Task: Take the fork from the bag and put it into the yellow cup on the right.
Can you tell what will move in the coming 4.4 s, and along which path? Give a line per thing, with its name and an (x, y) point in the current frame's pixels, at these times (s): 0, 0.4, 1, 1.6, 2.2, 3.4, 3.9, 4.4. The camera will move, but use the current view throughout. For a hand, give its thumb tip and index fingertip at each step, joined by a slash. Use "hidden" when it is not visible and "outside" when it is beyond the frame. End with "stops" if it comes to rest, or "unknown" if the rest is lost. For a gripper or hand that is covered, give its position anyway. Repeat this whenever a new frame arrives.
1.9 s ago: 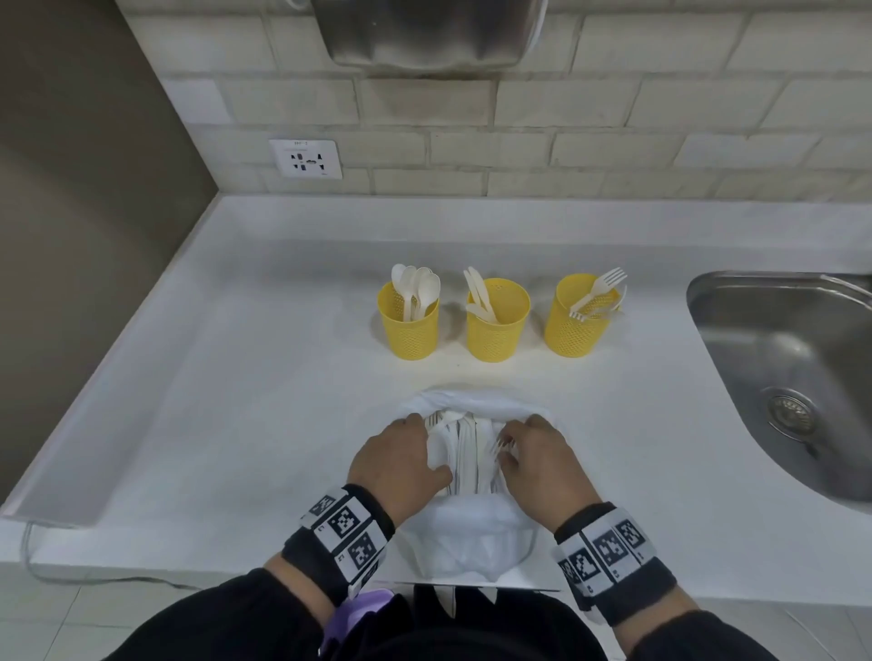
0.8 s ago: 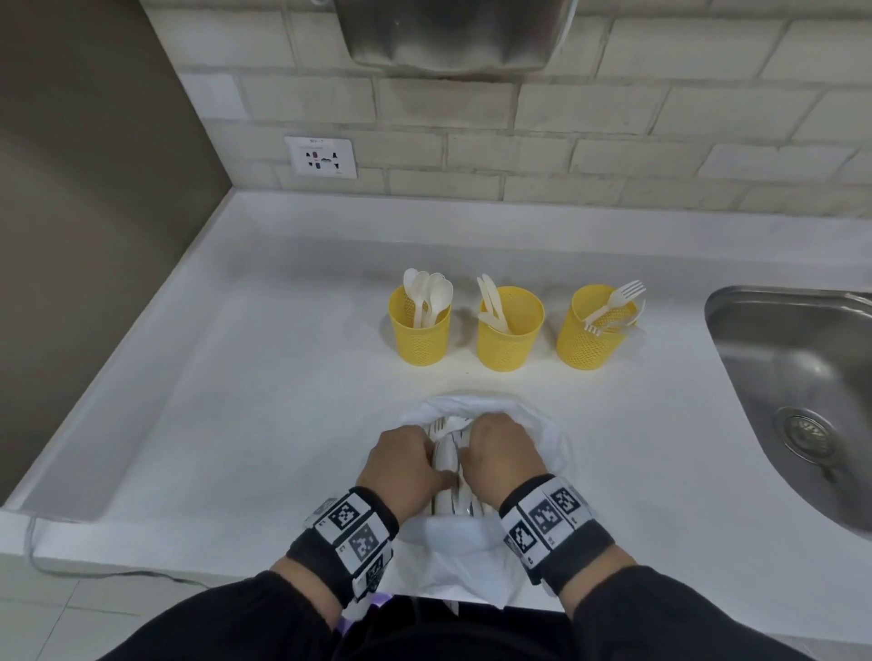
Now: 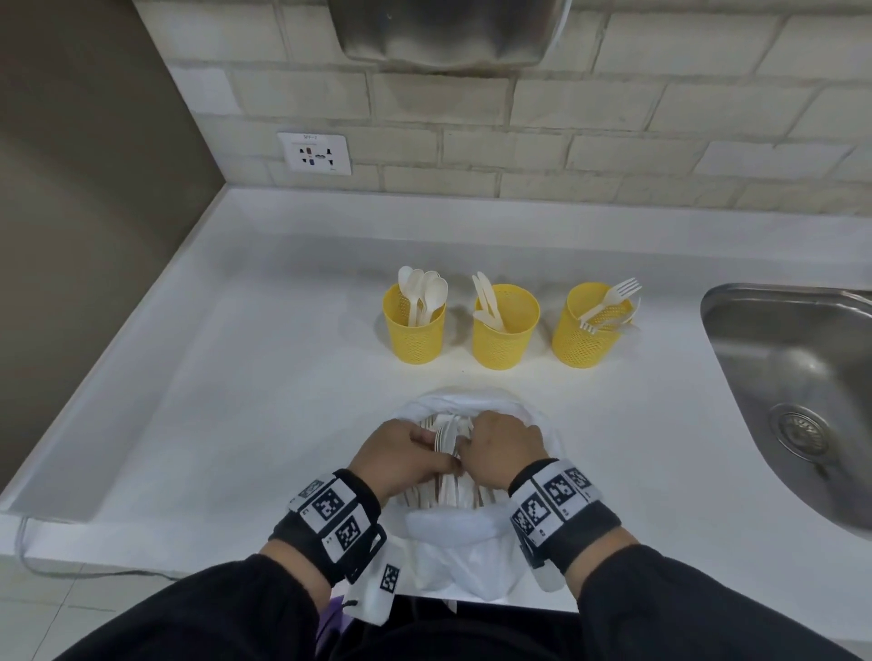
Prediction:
bunch of white plastic cutlery: (447, 444) (448, 442) (447, 438) (463, 436) (467, 443) (466, 431) (445, 389) (453, 367)
left hand: (465, 475)/(441, 459) (472, 471)/(458, 447) (470, 469)/(439, 424) (496, 479)/(453, 415) (478, 466)/(454, 434) (485, 461)/(458, 453) (466, 413)/(452, 413) (480, 386)/(465, 368)
right hand: (462, 432)/(480, 433) (454, 442)/(480, 449) (457, 436)/(469, 459) (488, 449)/(496, 455) (478, 395)/(478, 411) (479, 396)/(463, 394) (467, 410)/(454, 403) (437, 441)/(424, 404)

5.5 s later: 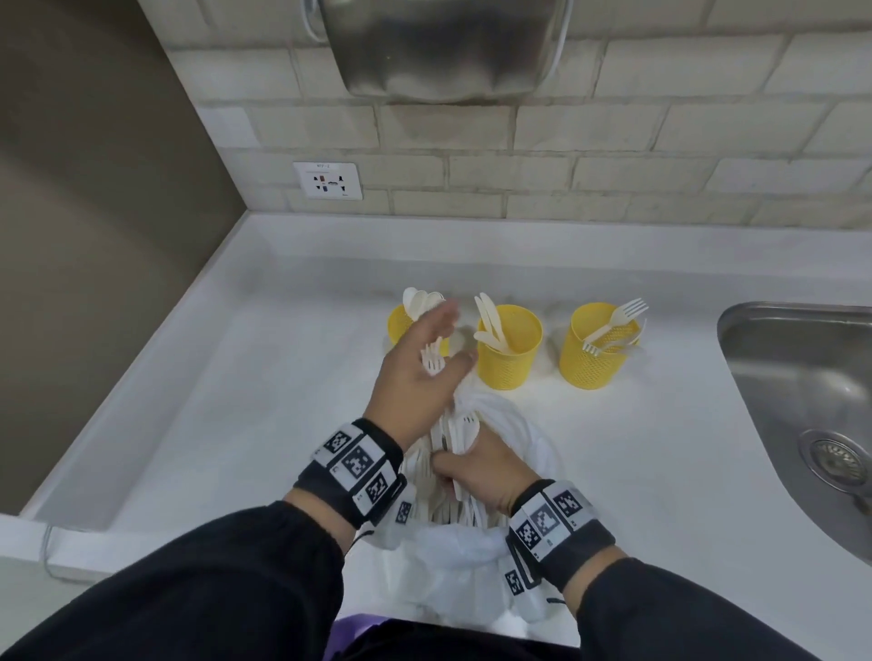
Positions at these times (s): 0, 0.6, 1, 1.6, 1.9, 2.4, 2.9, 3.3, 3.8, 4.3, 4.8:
bunch of white plastic cutlery: (450, 425) (466, 403) (470, 400) (500, 346) (470, 367) (454, 344) (439, 333) (417, 319) (409, 310) (402, 312) (413, 301)
bunch of white plastic forks: hidden hidden hidden hidden hidden hidden hidden hidden (453, 276) (533, 224) (480, 292)
left hand: (474, 352)/(454, 303) (450, 337)/(465, 326) (444, 320)/(480, 338) (448, 341)/(484, 369) (452, 376)/(480, 370) (499, 374)/(494, 362) (488, 360)/(490, 363) (465, 339)/(453, 345) (444, 322)/(431, 334) (438, 320)/(425, 328) (449, 317)/(442, 315)
right hand: (440, 461)/(432, 464) (427, 448)/(443, 460) (426, 432)/(445, 462) (442, 342)/(454, 340) (411, 384)/(426, 359) (437, 409)/(422, 397) (420, 421)/(429, 422) (486, 335)/(476, 308) (454, 272)/(456, 285) (540, 202)/(513, 222) (434, 310)/(458, 325)

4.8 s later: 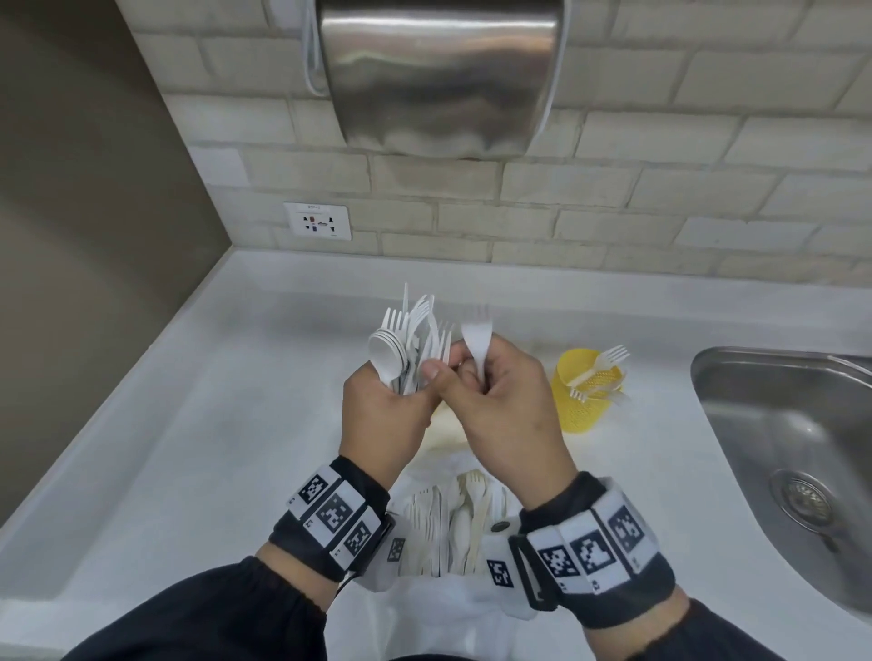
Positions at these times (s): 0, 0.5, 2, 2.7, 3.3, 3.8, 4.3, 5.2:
bunch of white plastic cutlery: (409, 352) (408, 359) (435, 362) (443, 362) (446, 361) (455, 362) (462, 371) (462, 368)
bunch of white plastic forks: (478, 348) (539, 325) (533, 334) (547, 324) (536, 324) (557, 313) (568, 304) (613, 293)
left hand: (445, 369)/(438, 366) (462, 372)/(445, 390) (475, 375)/(454, 365) (473, 370)/(463, 377) (461, 371)/(448, 354) (467, 377)/(455, 358) (469, 388)/(462, 358) (462, 380)/(457, 372)
right hand: (433, 364)/(457, 379) (535, 307)/(530, 319) (485, 336)/(490, 356) (534, 311)/(510, 330) (475, 326)/(478, 350) (496, 322)/(508, 347) (511, 310)/(521, 341) (591, 280)/(561, 303)

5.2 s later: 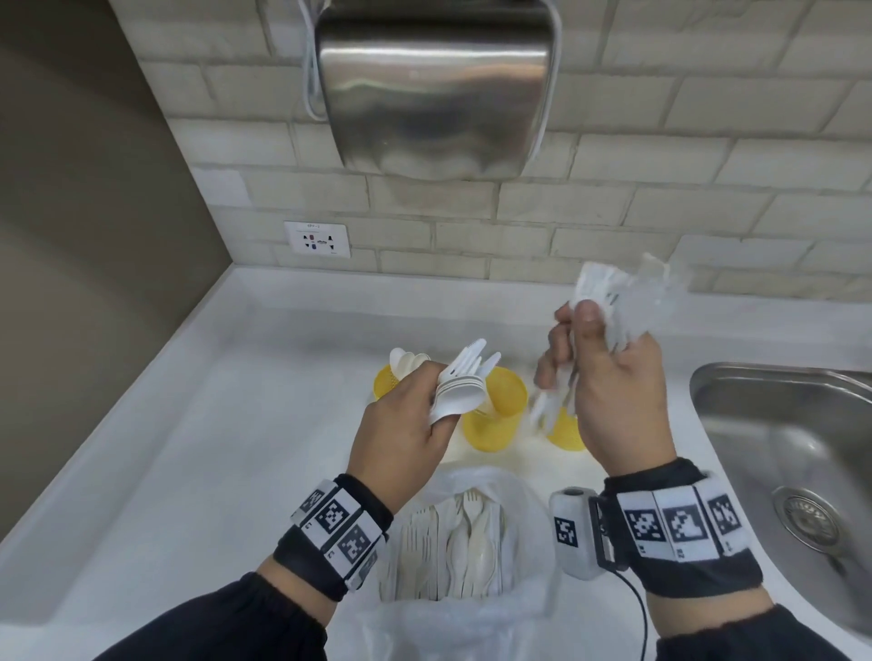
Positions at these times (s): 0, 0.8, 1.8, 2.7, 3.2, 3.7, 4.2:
bunch of white plastic cutlery: (458, 388) (459, 401) (479, 412) (471, 398) (467, 392) (465, 389) (459, 381)
bunch of white plastic forks: (605, 316) (532, 342) (684, 334) (626, 320) (609, 352) (596, 384) (596, 384)
white plastic knives: hidden hidden (509, 396) (495, 388) (486, 385) (485, 382) (483, 372)
left hand: (458, 401)/(452, 393) (471, 411)/(463, 387) (494, 426)/(490, 403) (493, 410)/(481, 397) (489, 403)/(477, 378) (487, 399)/(476, 379) (483, 390)/(471, 386)
right hand: (583, 303)/(555, 325) (483, 347)/(496, 368) (697, 299)/(663, 313) (577, 320)/(588, 334) (576, 341)/(599, 330) (595, 330)/(591, 322) (572, 343)/(585, 320)

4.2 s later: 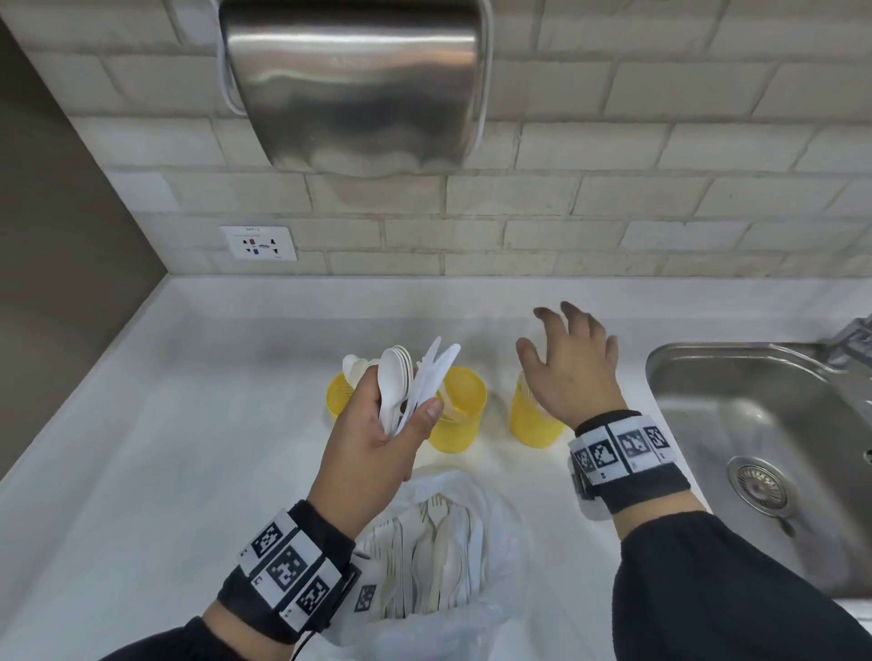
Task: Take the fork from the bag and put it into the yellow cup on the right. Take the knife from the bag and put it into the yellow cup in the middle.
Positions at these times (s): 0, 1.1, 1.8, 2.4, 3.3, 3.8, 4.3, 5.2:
bunch of white plastic cutlery: (406, 391) (391, 395) (384, 400) (350, 392) (360, 377) (370, 366) (375, 401) (376, 393)
white plastic knives: (431, 379) (489, 372) (456, 390) (489, 330) hidden hidden (447, 366) (447, 366)
left hand: (432, 398)/(419, 395) (420, 396)/(437, 425) (413, 407)/(422, 426) (377, 400)/(380, 415) (377, 399)/(373, 386) (330, 429)/(343, 408) (368, 430)/(373, 427) (256, 412)/(258, 392)
right hand: (525, 339)/(538, 314) (447, 356)/(439, 371) (454, 366)/(483, 333) (501, 297)/(485, 298) (366, 358)/(356, 353) (401, 306)/(391, 313) (391, 380)/(375, 379) (327, 423)/(319, 387)

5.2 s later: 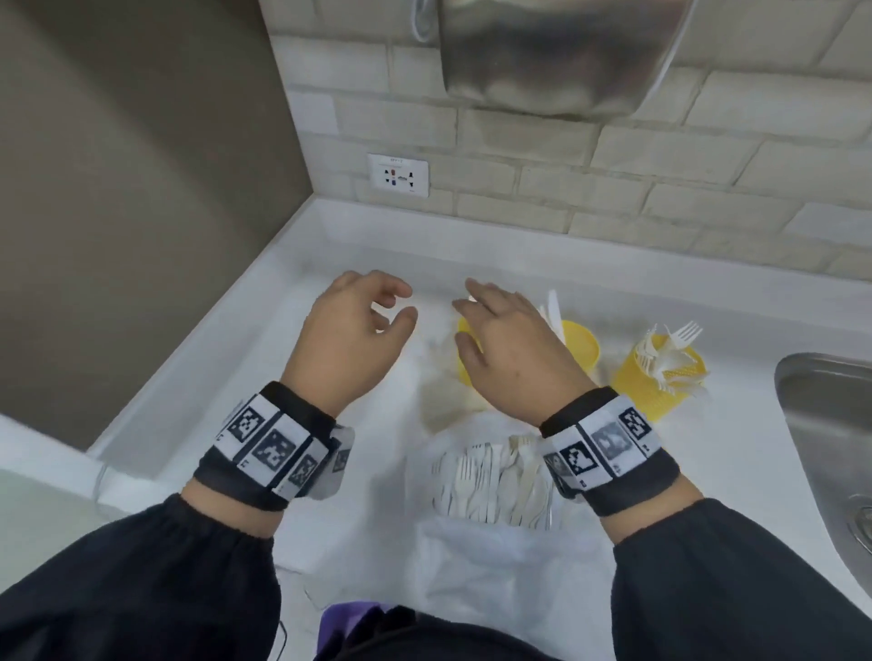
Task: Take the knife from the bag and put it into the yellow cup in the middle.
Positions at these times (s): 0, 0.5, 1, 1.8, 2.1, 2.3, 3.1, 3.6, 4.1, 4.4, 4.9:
bunch of white plastic cutlery: (488, 482) (488, 482) (488, 482) (486, 479) (492, 476) (491, 476) (494, 471) (488, 472) (495, 476) (510, 484) (525, 467)
white plastic bag: (493, 515) (490, 514) (497, 519) (491, 529) (491, 529) (491, 529) (491, 529) (491, 529) (491, 529) (495, 524) (508, 536)
left hand: (410, 310)/(412, 294) (474, 562)/(487, 516) (461, 533)/(448, 543) (485, 516)/(453, 479) (495, 519)/(470, 489) (490, 519)/(464, 485) (508, 519)/(472, 457) (490, 501)/(473, 449) (501, 515)/(505, 492) (505, 529)/(506, 514) (528, 509)/(528, 481)
right hand: (463, 335)/(456, 304) (506, 525)/(497, 525) (542, 512)/(549, 527) (489, 499)/(509, 482) (491, 496)/(509, 491) (491, 498)/(510, 497) (496, 470)/(504, 487) (518, 439)/(504, 455) (538, 456)/(523, 462) (530, 416)/(536, 422) (537, 408)/(507, 414)

